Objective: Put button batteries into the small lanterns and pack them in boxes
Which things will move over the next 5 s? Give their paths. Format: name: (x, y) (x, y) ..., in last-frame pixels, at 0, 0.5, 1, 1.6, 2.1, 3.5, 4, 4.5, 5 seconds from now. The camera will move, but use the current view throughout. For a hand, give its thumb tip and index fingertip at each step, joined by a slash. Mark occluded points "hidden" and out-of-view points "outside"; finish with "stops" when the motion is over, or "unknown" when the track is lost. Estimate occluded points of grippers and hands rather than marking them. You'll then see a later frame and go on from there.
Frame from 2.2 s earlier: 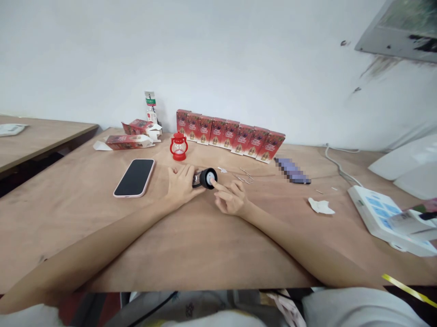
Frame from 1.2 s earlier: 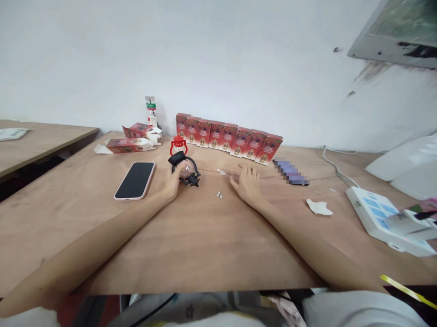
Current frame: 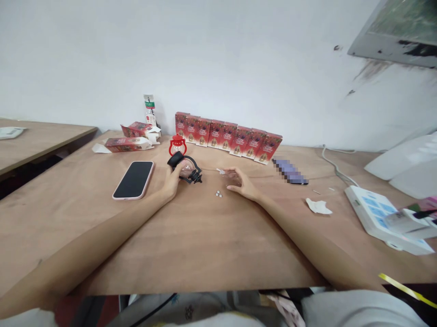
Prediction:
small black lantern: hidden (185, 168) (190, 171) (188, 168) (191, 171) stops
thin wire lantern handle: (229, 178) (225, 181) (216, 181) (206, 196) (200, 196) (211, 182) stops
right hand: (227, 186)/(225, 173) (229, 191)/(220, 178) (217, 188)/(217, 176) (204, 206)/(203, 191) (199, 206)/(202, 188) (208, 189)/(214, 177) (210, 188)/(213, 177) (209, 190)/(213, 176) (210, 190)/(213, 173)

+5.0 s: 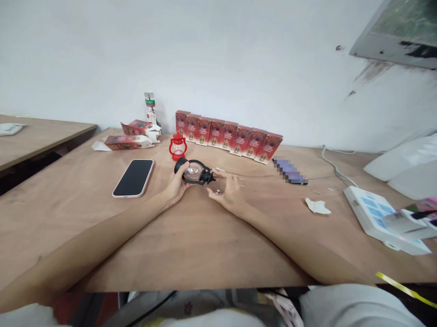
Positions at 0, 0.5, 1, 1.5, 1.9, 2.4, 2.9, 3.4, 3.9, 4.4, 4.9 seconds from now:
red printed lantern box: (126, 142) (126, 142) (126, 142) (126, 142) (126, 142) (126, 142) (127, 147) (129, 145) (170, 108) (177, 181) (180, 180)
left hand: (190, 163)/(194, 165) (187, 162)/(194, 164) (193, 165)/(192, 162) (194, 167)/(193, 165) (204, 179)/(193, 169) (182, 166)/(182, 148) (134, 155)/(121, 139) (136, 155)/(121, 143) (165, 142)/(151, 104) (173, 189)/(175, 177) (175, 194)/(184, 191)
right hand: (209, 189)/(213, 172) (208, 188)/(214, 172) (222, 179)/(220, 174) (208, 197)/(197, 191) (210, 193)/(201, 179) (215, 186)/(212, 176) (214, 188)/(209, 179) (214, 188)/(209, 179) (212, 195)/(213, 182) (205, 205)/(204, 188) (210, 190)/(205, 190)

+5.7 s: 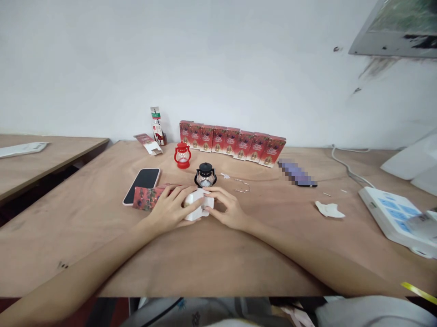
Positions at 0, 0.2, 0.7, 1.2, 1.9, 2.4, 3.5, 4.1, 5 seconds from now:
small black lantern: (206, 177) (206, 177) (206, 177) (206, 177) (206, 177) (206, 177) (215, 169) (216, 147) (203, 179)
red printed lantern box: (179, 202) (179, 202) (179, 202) (179, 207) (184, 210) (192, 184) (191, 182) (198, 184) (201, 185)
left hand: (198, 214)/(203, 199) (200, 213)/(201, 199) (196, 213)/(199, 203) (199, 222)/(203, 212) (203, 237)/(206, 226) (193, 219)/(177, 172) (195, 197)/(188, 153) (205, 201)/(188, 160) (203, 201)/(193, 171)
right hand: (206, 209)/(202, 199) (211, 206)/(208, 200) (211, 207)/(204, 203) (204, 215)/(208, 211) (203, 229)/(194, 201) (201, 218)/(189, 214) (212, 173)/(222, 146) (216, 142)/(222, 135) (203, 171)/(201, 177)

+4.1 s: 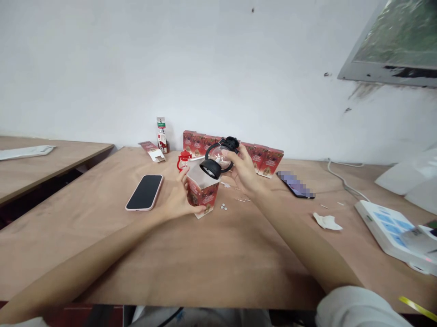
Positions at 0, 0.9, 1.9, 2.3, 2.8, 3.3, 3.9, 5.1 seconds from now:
small black lantern: (220, 157) (207, 187) hidden hidden hidden hidden hidden hidden
small red lantern: (184, 161) (184, 161) (184, 161) (184, 161) (184, 161) (184, 161) (198, 162) (225, 176)
red printed lantern box: (202, 191) (205, 192) (203, 199) (225, 175) (271, 167) stops
left hand: (206, 208)/(192, 168) (205, 209)/(196, 179) (206, 207)/(192, 173) (206, 212)/(206, 194) (205, 212)/(206, 196) (205, 212)/(204, 196) (217, 212)/(219, 206) (202, 174)/(199, 177)
right hand: (220, 152)/(225, 146) (206, 179)/(205, 185) (203, 188)/(189, 182) (227, 182)/(219, 154) (265, 167)/(266, 157) (202, 162)/(184, 158) (203, 165)/(205, 159) (212, 184)/(221, 177)

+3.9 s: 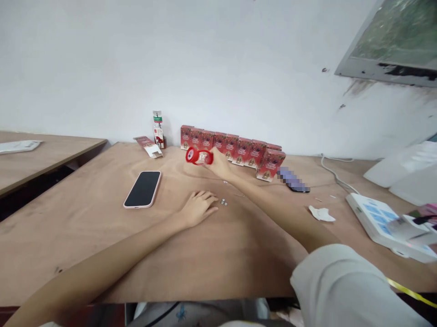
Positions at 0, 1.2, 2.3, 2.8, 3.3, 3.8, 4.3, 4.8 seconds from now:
small red lantern: (199, 157) (225, 173) (231, 173) (234, 171) (232, 172) (232, 173) (231, 174) (235, 171)
silver button battery: (222, 203) (222, 203) (222, 203) (222, 198) (222, 192) (222, 186) hidden hidden
left hand: (216, 208)/(218, 201) (201, 170)/(197, 173) (224, 162)/(224, 164) (221, 200)/(225, 201) (220, 204)/(223, 205) (217, 188)/(220, 191) (225, 171)/(219, 173) (228, 174)/(227, 176)
right hand: (201, 161)/(203, 155) (211, 180)/(220, 173) (217, 176)/(227, 170) (221, 176)/(231, 174) stops

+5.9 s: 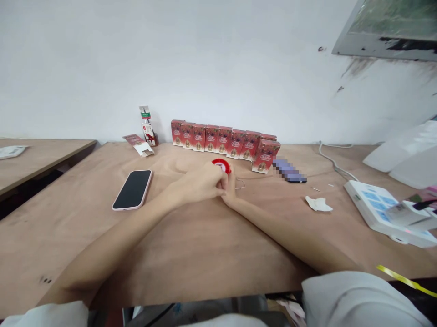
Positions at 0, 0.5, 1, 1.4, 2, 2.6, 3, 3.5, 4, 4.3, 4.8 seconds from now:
small white battery cover: hidden hidden hidden hidden (219, 176) (213, 181) (216, 160) (222, 165) stops
left hand: (220, 189)/(222, 193) (217, 165)/(216, 167) (220, 170)/(216, 171) (221, 179)/(221, 168) (211, 183)/(213, 174) (211, 184)/(209, 185) (212, 166)/(211, 166) (220, 172)/(220, 172) (218, 171)/(219, 173) (218, 170)/(220, 171) (224, 167)/(219, 158)

